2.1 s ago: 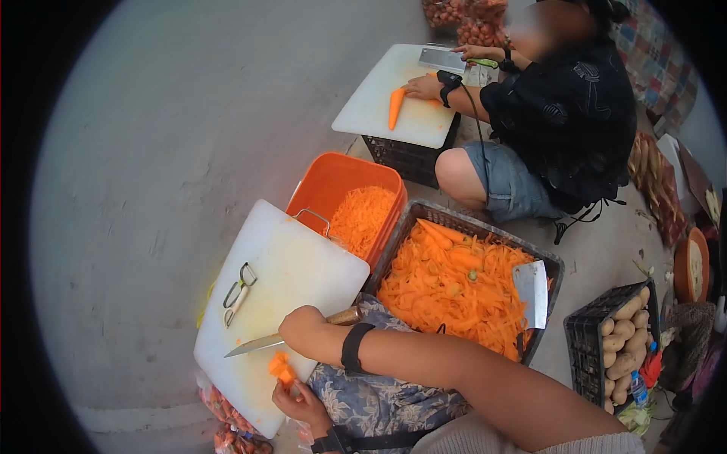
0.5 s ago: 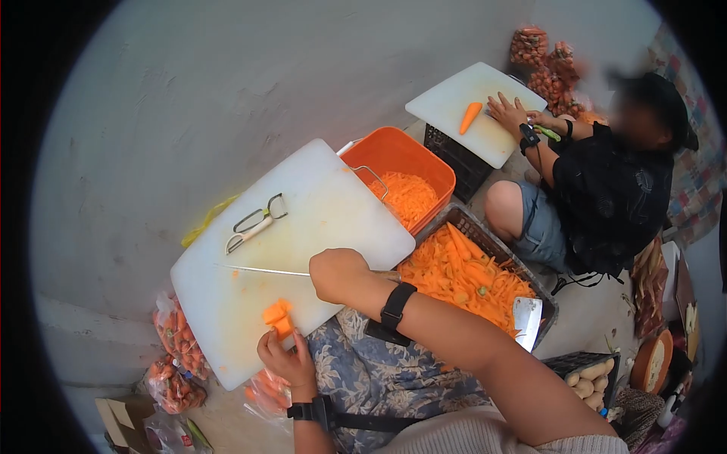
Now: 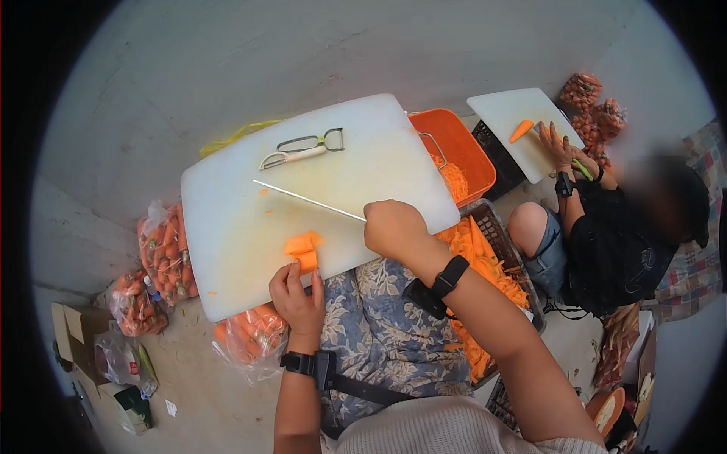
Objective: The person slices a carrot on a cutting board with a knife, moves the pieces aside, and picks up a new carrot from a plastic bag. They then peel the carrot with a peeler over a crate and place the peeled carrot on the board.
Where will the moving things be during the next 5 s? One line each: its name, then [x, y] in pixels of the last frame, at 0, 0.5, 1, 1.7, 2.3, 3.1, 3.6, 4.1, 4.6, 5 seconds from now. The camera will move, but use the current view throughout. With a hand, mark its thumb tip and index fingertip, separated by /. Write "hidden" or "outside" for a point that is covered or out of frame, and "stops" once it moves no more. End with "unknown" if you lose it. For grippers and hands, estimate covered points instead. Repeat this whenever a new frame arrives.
cleaver with wooden handle: [320, 205] [310, 224] [298, 232] [305, 256] [294, 283] [299, 283] [272, 277] [283, 286] [286, 284] [272, 280]
peeled carrot chunk: [306, 261] [269, 269] [266, 267] hidden hidden hidden hidden hidden hidden hidden
left hand: [311, 272]/[293, 260] [305, 276]/[297, 266] [305, 280]/[296, 268] [303, 282]/[298, 275] [328, 304]/[322, 291] [339, 309]/[333, 295] [300, 286]/[296, 274] [328, 300]/[317, 286] [328, 301]/[318, 285] [306, 291]/[300, 279]
right hand: [378, 229]/[377, 227] [374, 239]/[374, 233] [378, 243]/[364, 226] [394, 240]/[367, 228] [380, 261]/[349, 246] [386, 257]/[352, 241] [350, 255]/[329, 248] [380, 267]/[340, 247] [377, 262]/[342, 244] [354, 256]/[339, 252]

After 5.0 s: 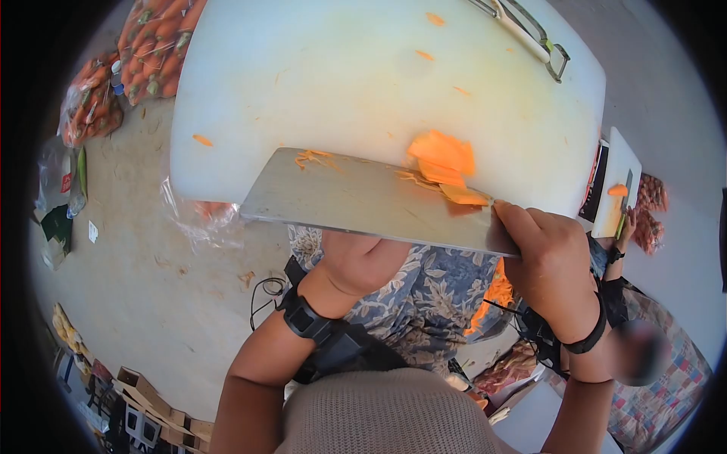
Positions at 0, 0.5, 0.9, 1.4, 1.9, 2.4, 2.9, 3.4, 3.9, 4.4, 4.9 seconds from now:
cleaver with wooden handle: [384, 202] [370, 177] [410, 157] [547, 152] [508, 118] [506, 100] stops
peeled carrot chunk: hidden hidden [442, 193] [447, 196] [382, 196] [396, 98] [409, 98] stops
metal loop peeler: [537, 34] [537, 34] [537, 34] [537, 34] [537, 34] [537, 34] [543, 45] [623, 232] [546, 301] [538, 280] [532, 283]
left hand: [400, 225]/[412, 208] [412, 210]/[423, 201] [426, 210]/[434, 198] [452, 211]/[456, 181] [381, 205]/[382, 187] [383, 117]/[388, 72] [154, 194]/[134, 178] [185, 193]/[184, 177] [243, 187]/[249, 188] [196, 198]/[186, 188] [212, 187]/[216, 187]
right hand: [516, 243]/[512, 229] [497, 219]/[489, 211] [520, 230]/[521, 203] [572, 228]/[576, 216] [526, 197]/[551, 179] [565, 99]/[570, 78] [559, 76]/[571, 50] [591, 247]/[612, 216] [534, 313]/[539, 297] [531, 292]/[529, 283] [526, 296]/[523, 286]

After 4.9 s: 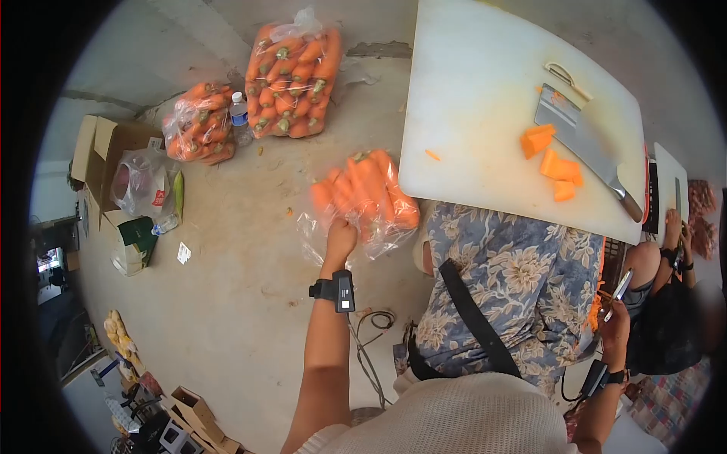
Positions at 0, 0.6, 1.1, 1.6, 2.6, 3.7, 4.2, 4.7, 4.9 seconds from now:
metal loop peeler: [619, 291] [616, 317] [608, 313] [602, 323] [590, 314] [591, 329] [595, 347] [620, 387] [616, 384]
unpeeled carrot with thin root: hidden hidden hidden hidden [627, 316] [589, 327] [601, 318] stops
left hand: [350, 219]/[352, 220] [356, 204]/[356, 207] [357, 223]/[361, 218] [337, 215]/[341, 221] [576, 384]/[578, 357] [571, 370]/[567, 333] [586, 341]/[581, 323] [584, 343]/[582, 326] [585, 349]/[588, 326]
right hand: [616, 304]/[612, 296] [610, 324]/[610, 319] [603, 320]/[603, 314] [598, 331]/[600, 323] [597, 313]/[589, 314] [598, 331]/[591, 333] [594, 351]/[589, 354] [620, 383]/[613, 387] [615, 380]/[607, 386]

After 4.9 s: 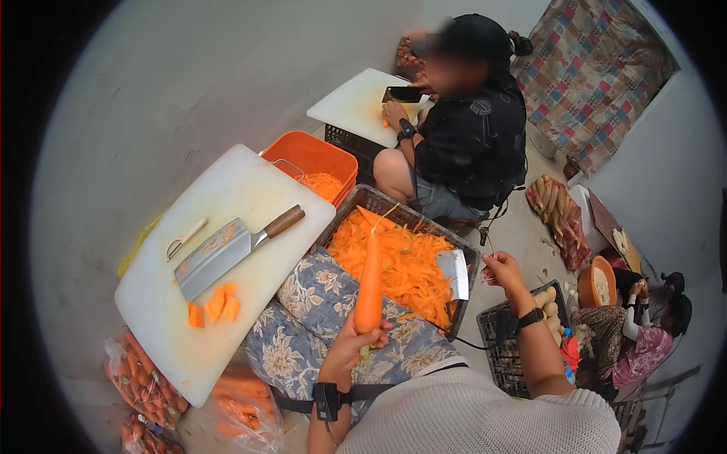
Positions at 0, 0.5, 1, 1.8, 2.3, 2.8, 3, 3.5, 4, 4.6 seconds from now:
metal loop peeler: [488, 254] [563, 212] [417, 250] [388, 274] [376, 271] [373, 266] [370, 266] [365, 273] [365, 272] [360, 270]
unpeeled carrot with thin root: [369, 286] [356, 297] [369, 292] [370, 273] [371, 264] [372, 269] [368, 269] [366, 272] [367, 279] [362, 270]
left hand: [378, 326]/[372, 305] [362, 340]/[362, 310] [375, 325]/[366, 299] [388, 308]/[372, 290] [383, 306]/[374, 293] [381, 307]/[377, 301] [381, 308]/[370, 297] [384, 307]/[370, 290] [384, 307]/[367, 287] [376, 304]/[370, 293]
right hand: [484, 254]/[488, 264] [559, 217]/[558, 223] [412, 263]/[418, 258] [375, 295]/[380, 281] [370, 296]/[378, 276] [367, 285]/[372, 277] [364, 283]/[370, 278] [358, 284]/[364, 278] [358, 284]/[361, 277] [355, 282]/[360, 273]

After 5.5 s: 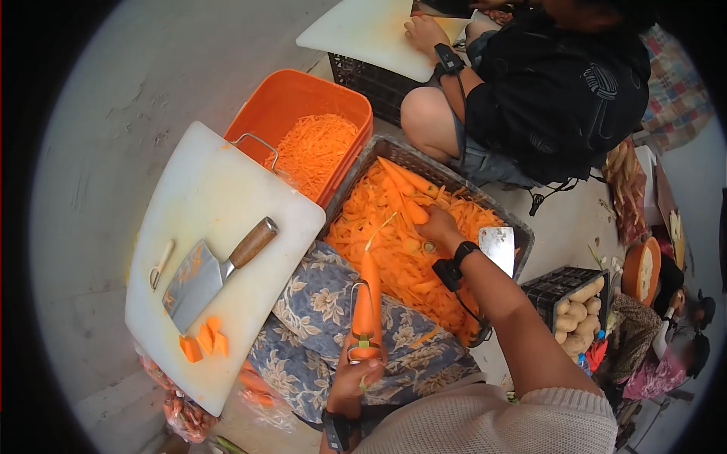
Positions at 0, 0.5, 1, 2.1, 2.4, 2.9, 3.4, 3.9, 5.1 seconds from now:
large peeled carrot: [411, 208] [424, 207] [355, 247] stops
slender peeled carrot: [396, 177] [396, 177] [396, 177] [412, 187] [398, 184] [390, 183] [391, 185] [363, 232] [357, 227]
slender peeled carrot: [412, 177] [412, 177] [412, 177] [412, 177] [412, 177] [412, 177] [412, 177] [412, 177] [397, 202]
right hand: [414, 225]/[425, 214] [438, 220]/[441, 215] [412, 205]/[416, 214] [415, 211]/[425, 201] [411, 197]/[415, 193] [385, 193]/[387, 194] [394, 214]/[391, 201] [383, 238]/[386, 218] [415, 228]/[417, 221]

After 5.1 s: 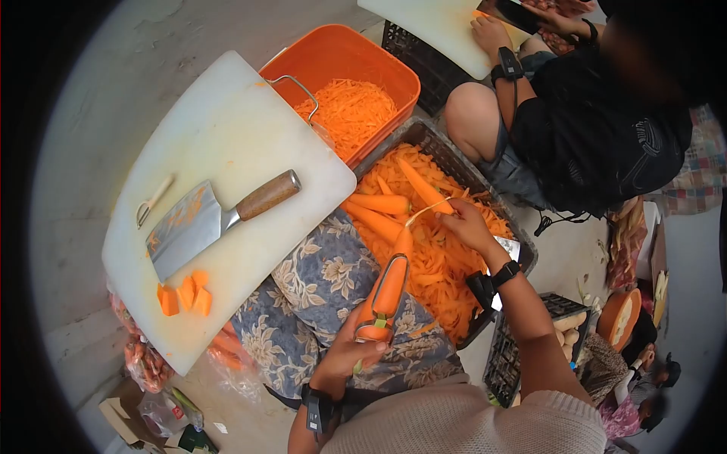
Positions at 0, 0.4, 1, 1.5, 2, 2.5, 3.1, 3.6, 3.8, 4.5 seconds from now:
unpeeled carrot with thin root: [390, 284] [387, 283] [387, 289] [384, 296] stops
large peeled carrot: [375, 221] [375, 221] [375, 221] [375, 221] [375, 221] [375, 221] [411, 232] [430, 230] [468, 215] hidden
slender peeled carrot: [381, 203] [381, 203] [381, 203] [398, 210] [417, 217] [437, 224] [470, 243] [470, 243] hidden hidden
slender peeled carrot: [425, 187] [373, 208] [375, 208] [400, 211] [425, 214] [450, 217] [475, 224] [475, 224] hidden hidden
right hand: [437, 218]/[439, 212] [395, 233]/[393, 200] [395, 227]/[395, 201] [417, 254]/[427, 212] [418, 250]/[419, 210] [447, 240]/[456, 215] [408, 230]/[415, 209] [418, 234]/[429, 209] [455, 222]/[469, 196] [459, 246]/[454, 232]

